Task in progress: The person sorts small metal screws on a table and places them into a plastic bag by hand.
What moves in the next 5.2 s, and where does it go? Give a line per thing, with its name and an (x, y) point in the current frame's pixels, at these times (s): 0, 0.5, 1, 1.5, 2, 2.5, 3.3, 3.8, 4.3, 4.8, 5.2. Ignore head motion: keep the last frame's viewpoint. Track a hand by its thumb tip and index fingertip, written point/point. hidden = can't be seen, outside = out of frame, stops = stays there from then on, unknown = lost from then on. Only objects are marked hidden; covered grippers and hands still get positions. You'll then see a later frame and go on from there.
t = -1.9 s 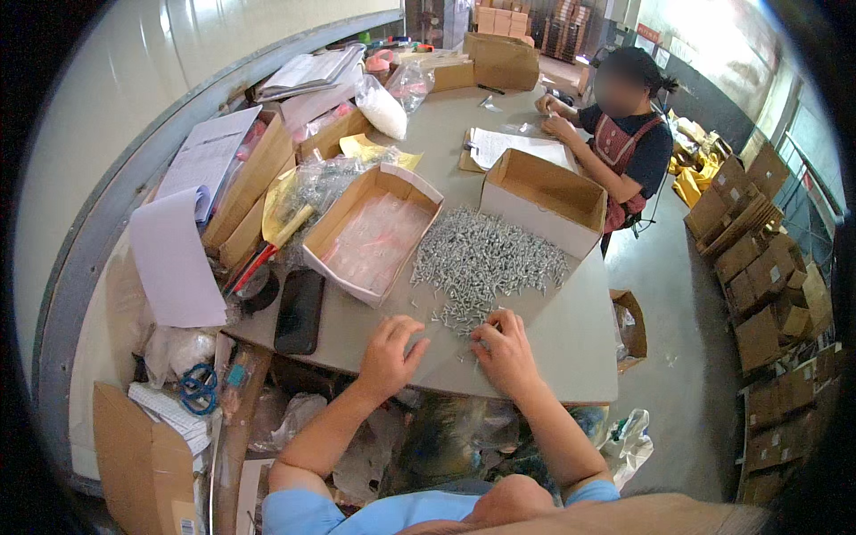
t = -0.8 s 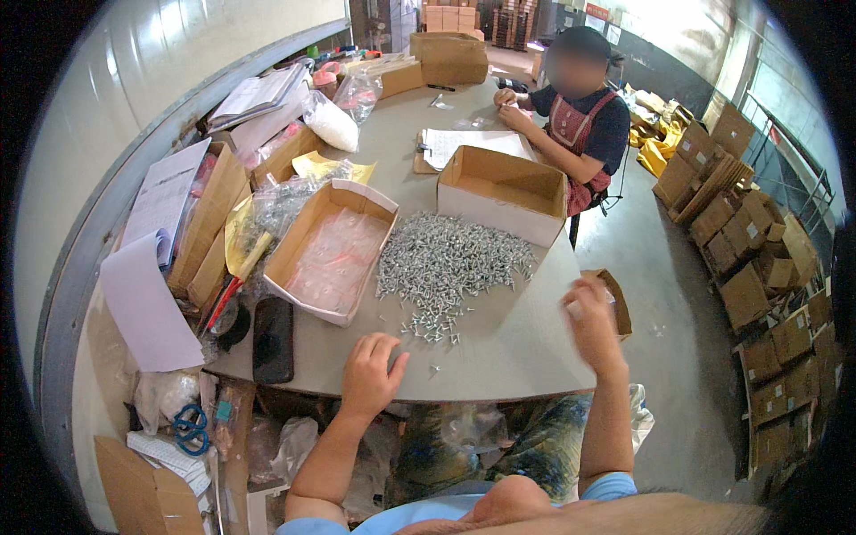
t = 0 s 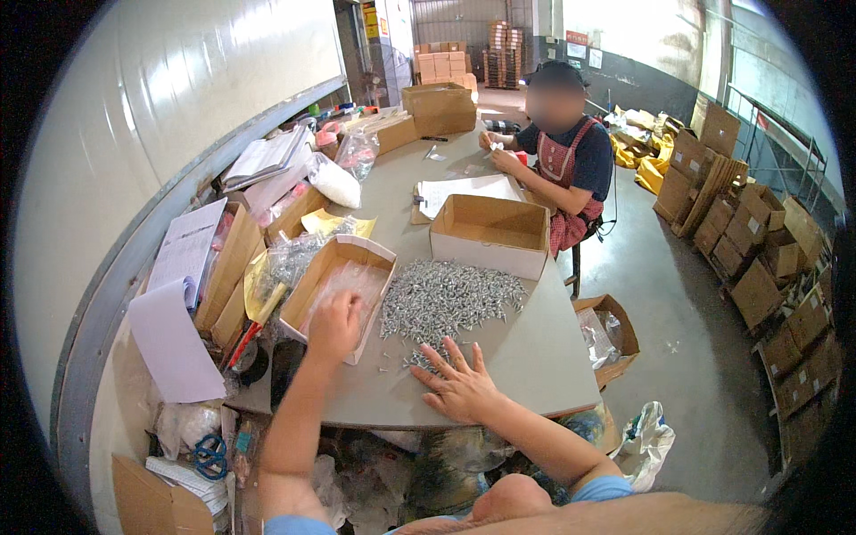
small clear zip bag: hidden (340, 299) (346, 309) (396, 442) hidden hidden (417, 466) (422, 461) (433, 461) (433, 457) hidden
left hand: (360, 308)/(355, 302) (339, 302)/(338, 298) (347, 294)/(344, 287) (387, 426)/(390, 428) unknown
right hand: (428, 395)/(417, 368) (437, 372)/(433, 341) (425, 390)/(420, 354) (434, 388)/(436, 350) (430, 396)/(427, 357) (430, 405)/(422, 377) (418, 461)/(430, 456) (418, 474)/(428, 468) (421, 476)/(429, 468) (416, 468)/(423, 458) (428, 470)/(428, 460)

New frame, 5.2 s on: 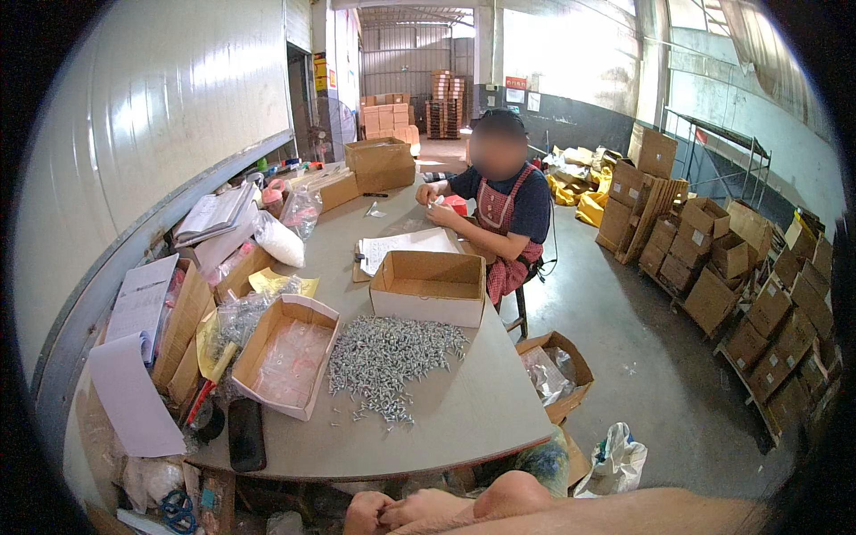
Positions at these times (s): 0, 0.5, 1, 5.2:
left hand: (397, 490)/(390, 479) (419, 496)/(412, 486) (441, 503)/(432, 492) unknown
right hand: (392, 517)/(391, 508) (390, 457)/(384, 420) (389, 459)/(384, 420) unknown

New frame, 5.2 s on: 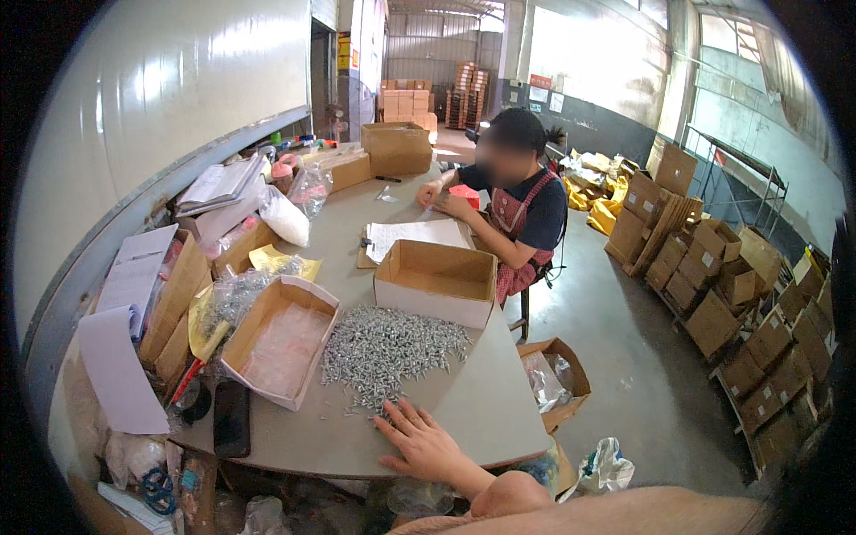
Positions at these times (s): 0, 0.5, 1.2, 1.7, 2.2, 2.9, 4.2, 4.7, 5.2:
small clear zip bag: hidden hidden (422, 518) (430, 521) (437, 521) (440, 521) stops

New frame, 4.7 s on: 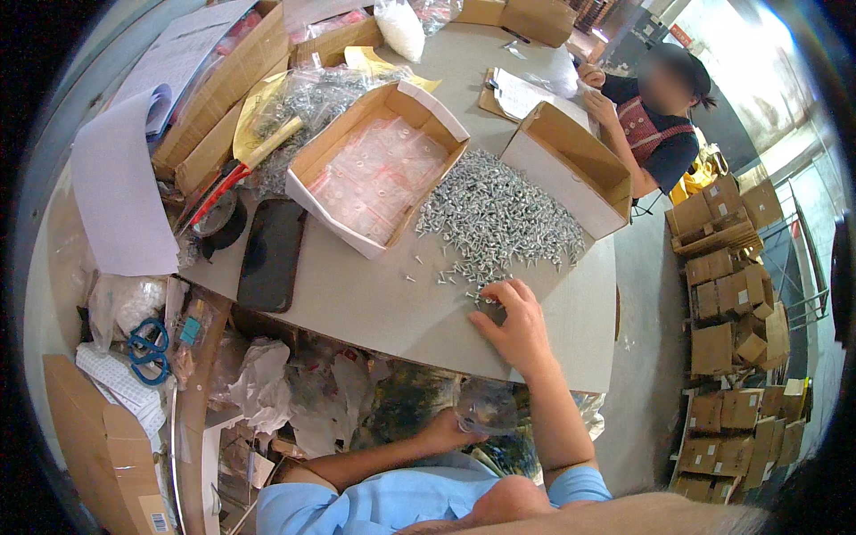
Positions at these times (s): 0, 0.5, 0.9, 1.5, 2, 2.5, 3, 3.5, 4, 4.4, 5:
small clear zip bag: (469, 423) (470, 424) (469, 423) (467, 422) (466, 423) (467, 423) (469, 424) (459, 417) (447, 429) (446, 425) (471, 416)
left hand: (487, 438)/(485, 419) (486, 439)/(487, 419) (482, 441)/(483, 423) (483, 441)/(485, 423) (483, 440)/(486, 422) (482, 439)/(482, 422) (486, 436)/(487, 421) (479, 421)/(472, 416) (434, 439)/(433, 415) (451, 437)/(455, 409) (470, 415)/(464, 408)
right hand: (479, 314)/(488, 293) (487, 365)/(488, 356) (509, 299)/(507, 272) (507, 287)/(504, 276) (502, 376)/(497, 368) (496, 293)/(495, 279) (500, 307)/(504, 298) (501, 393)/(503, 386) (470, 414)/(472, 405) (460, 444)/(465, 432) (478, 425)/(482, 417)

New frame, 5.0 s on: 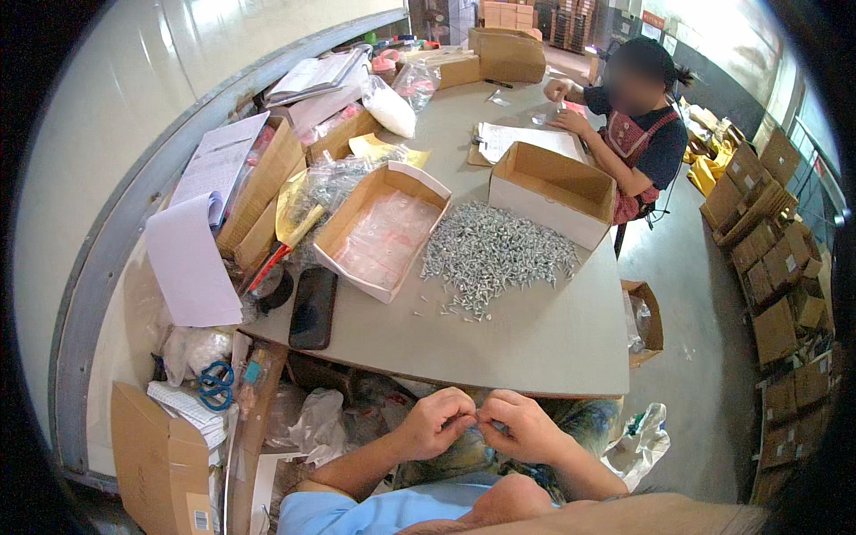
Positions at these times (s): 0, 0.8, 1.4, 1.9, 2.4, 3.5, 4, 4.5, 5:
small clear zip bag: hidden hidden hidden (382, 238) (433, 314) (472, 440) (488, 447) stops
left hand: (474, 420)/(470, 415) (456, 387)/(453, 384) (365, 241)/(365, 236) (374, 230)/(372, 225) (427, 320)/(423, 310) (461, 440)/(455, 437) (489, 459)/(488, 446) (503, 453)/(503, 440) (505, 457)/(506, 439)
right hand: (483, 429)/(485, 421) (495, 415)/(498, 405) (529, 304)/(532, 265) (489, 358)/(499, 312) (477, 372)/(498, 316) (525, 342)/(527, 325) (518, 300)/(517, 293) (527, 307)/(527, 299) (526, 314)/(528, 311)

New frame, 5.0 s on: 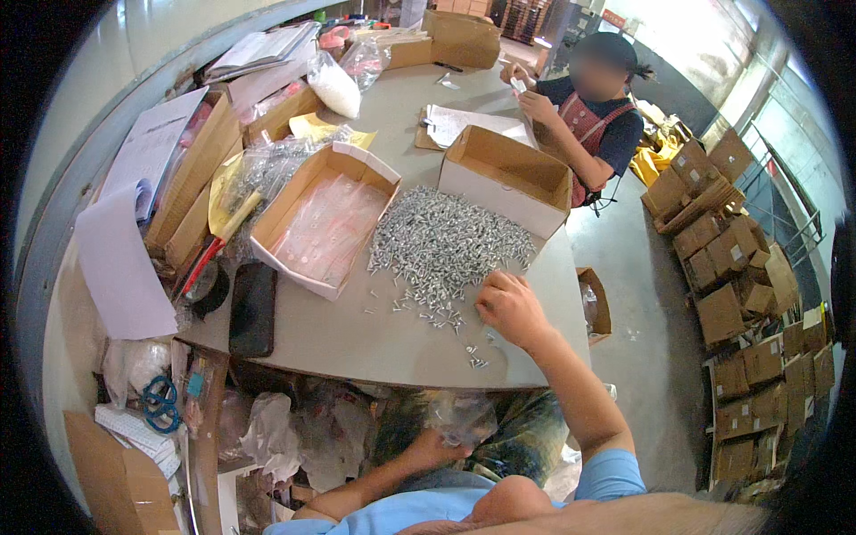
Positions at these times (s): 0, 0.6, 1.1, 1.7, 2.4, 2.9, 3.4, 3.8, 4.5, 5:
right hand: (482, 305)/(483, 302) (559, 267)/(560, 260) (512, 347)/(497, 328) (482, 369)/(488, 355) (466, 369)/(466, 356) (453, 329)/(458, 321) (460, 315)/(458, 300) (458, 323)/(453, 308) (459, 369)/(453, 355) (454, 372)/(457, 365)

